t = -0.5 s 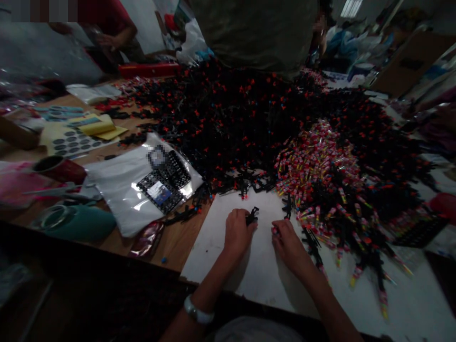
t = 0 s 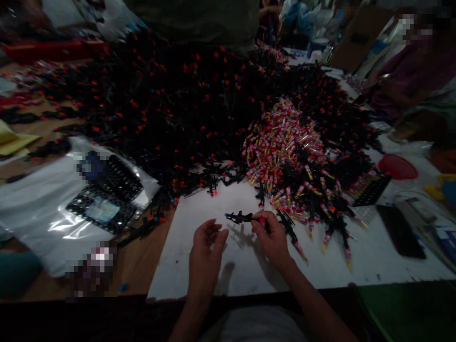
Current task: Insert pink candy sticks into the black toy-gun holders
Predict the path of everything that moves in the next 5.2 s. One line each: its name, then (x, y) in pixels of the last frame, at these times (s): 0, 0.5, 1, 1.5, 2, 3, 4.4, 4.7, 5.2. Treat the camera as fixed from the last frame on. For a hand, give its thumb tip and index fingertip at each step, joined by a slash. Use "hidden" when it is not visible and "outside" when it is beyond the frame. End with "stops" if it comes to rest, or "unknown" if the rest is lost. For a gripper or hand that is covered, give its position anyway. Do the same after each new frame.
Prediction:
black toy gun with blue tip: (241, 218) (231, 230) (230, 230) (234, 223) (238, 217) hidden hidden hidden hidden
pink candy stick: (261, 219) (256, 232) (254, 233) (257, 230) (262, 223) hidden hidden hidden hidden
left hand: (228, 229)/(219, 221) (244, 231)/(245, 233) (244, 230)/(243, 233) (247, 224)/(244, 236) (251, 217)/(252, 225) (220, 191)/(219, 187) (226, 232)/(224, 214) (220, 240)/(218, 222) (219, 237)/(216, 223)
right hand: (253, 224)/(252, 220) (258, 236)/(251, 229) (256, 237)/(248, 229) (249, 239)/(255, 214) (262, 226)/(260, 213) (329, 185)/(336, 176) (249, 206)/(246, 192) (243, 229)/(235, 211) (230, 216)/(244, 201)

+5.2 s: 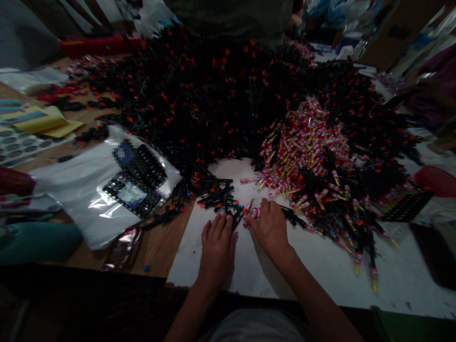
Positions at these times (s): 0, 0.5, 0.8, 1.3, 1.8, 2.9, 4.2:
black toy gun with orange tip: (237, 218) (237, 218) (234, 222) (239, 228) (243, 224) (245, 228) (245, 229)
handful of pink candy sticks: (252, 213) (253, 218) (253, 222) (264, 223) (272, 234) (275, 237) (275, 244)
left hand: (234, 233)/(232, 218) (231, 231)/(231, 219) (230, 231)/(227, 222) (242, 227)/(243, 228) (248, 224)/(249, 219) (257, 229)/(252, 228) (257, 228)/(251, 224)
right hand: (247, 214)/(261, 200) (257, 217)/(256, 215) (256, 221)/(248, 218) (257, 226)/(257, 219) (260, 238)/(264, 233) (267, 240)/(265, 236) (264, 243)/(267, 235)

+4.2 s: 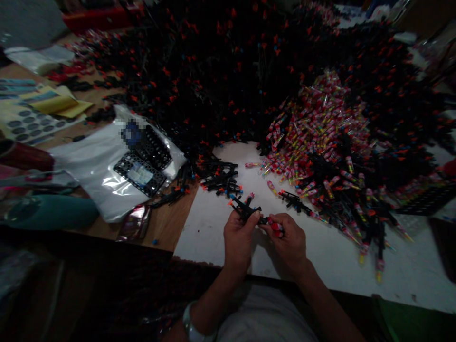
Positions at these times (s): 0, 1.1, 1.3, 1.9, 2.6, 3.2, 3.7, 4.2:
handful of pink candy sticks: (276, 228) (275, 203) (275, 202) (267, 217) (274, 217) (268, 226) (323, 195) (267, 219)
black toy gun with red tip: hidden (239, 197) (241, 198) (234, 209) (239, 209) (242, 211) hidden hidden
black toy gun with orange tip: hidden hidden hidden hidden hidden hidden (240, 211) (234, 201)
left hand: (258, 212)/(253, 208) (230, 193)/(229, 186) (238, 195)/(237, 191) (251, 211)/(252, 206) (256, 213)/(256, 213) (258, 215)/(257, 217) (228, 201)/(246, 188) (245, 204)/(247, 202)
right hand: (265, 227)/(269, 220) (269, 204)/(268, 197) (268, 203)/(266, 197) (258, 220)/(259, 210) (266, 217)/(265, 212) (262, 227)/(260, 215) (317, 194)/(317, 182) (262, 219)/(257, 212)

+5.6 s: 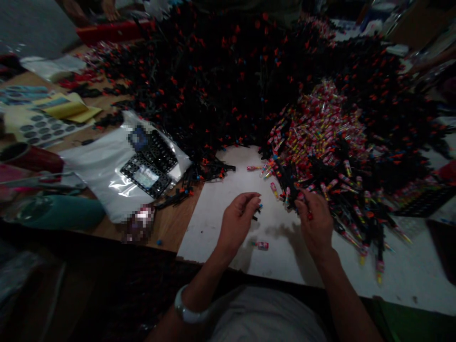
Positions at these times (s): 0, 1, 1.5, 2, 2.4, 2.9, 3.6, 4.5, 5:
pink candy stick: (261, 246) (269, 221) (270, 221) (269, 219) (274, 226) hidden hidden hidden hidden
black toy gun with blue tip: (256, 210) (242, 212) (245, 211) (245, 210) (249, 211) hidden hidden hidden hidden
black toy gun with orange tip: hidden hidden hidden hidden hidden hidden (231, 193) (247, 208) (247, 207)
pink candy stick: hidden hidden hidden hidden hidden hidden (251, 197) (271, 217) (269, 218)
left hand: (258, 200)/(260, 198) (248, 211)/(246, 215) (257, 213)/(251, 211) (256, 211)/(250, 211) (259, 212)/(253, 211) (229, 182)/(228, 172) (236, 206)/(237, 195) (261, 213)/(256, 208) (260, 213)/(255, 210)
right hand: (298, 202)/(301, 190) (276, 221)/(275, 210) (272, 224)/(267, 217) (272, 221)/(266, 216) (266, 227)/(269, 212) (309, 184)/(315, 168) (250, 200)/(251, 195) (271, 218)/(265, 216) (270, 219)/(264, 221)

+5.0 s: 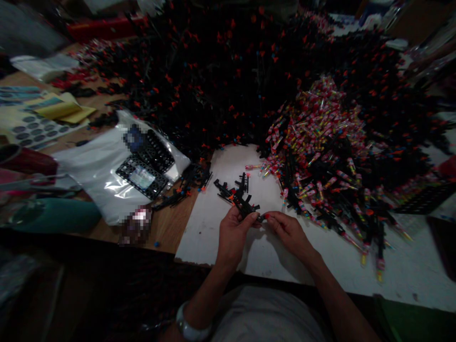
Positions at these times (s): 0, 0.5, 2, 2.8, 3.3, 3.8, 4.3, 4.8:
black toy gun with red tip: (243, 184) (243, 184) (254, 200) (245, 208) (245, 208) (246, 206) hidden hidden
black toy gun with orange tip: (224, 191) (224, 191) (224, 191) (224, 191) (224, 191) (224, 191) (215, 199) (216, 198)
left hand: (259, 213)/(253, 210) (257, 209)/(255, 206) (256, 203)/(253, 200) (254, 206)/(251, 205) (257, 209)/(253, 208) (258, 208)/(255, 207) (223, 199)/(215, 188) (232, 210)/(222, 194)
right hand: (269, 219)/(263, 221) (268, 218)/(265, 215) (266, 208)/(259, 200) (268, 226)/(266, 217) (269, 222)/(264, 217) (263, 224)/(270, 205) (275, 171)/(275, 158) (254, 198)/(257, 176)

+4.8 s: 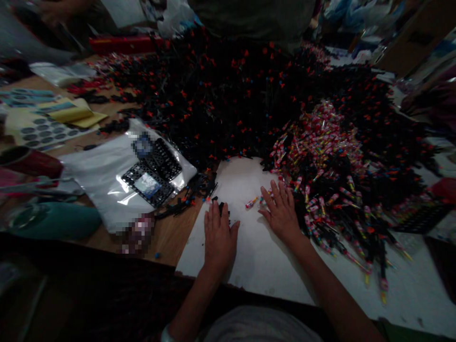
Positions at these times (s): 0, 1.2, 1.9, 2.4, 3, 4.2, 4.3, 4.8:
black toy gun with orange tip: (222, 208) (222, 208) (222, 208) (222, 208) (222, 208) (222, 208) (222, 208) (227, 216)
handful of pink candy sticks: (265, 198) (273, 199) (269, 199) (266, 201) (269, 201) (262, 185) (265, 192) (254, 206)
right hand: (259, 210)/(263, 189) (281, 203)/(280, 198) (274, 195)/(275, 195) (275, 202)/(264, 199) (269, 207)/(266, 201) (254, 189)/(255, 190) (260, 189)/(259, 191) (253, 208)/(251, 207)

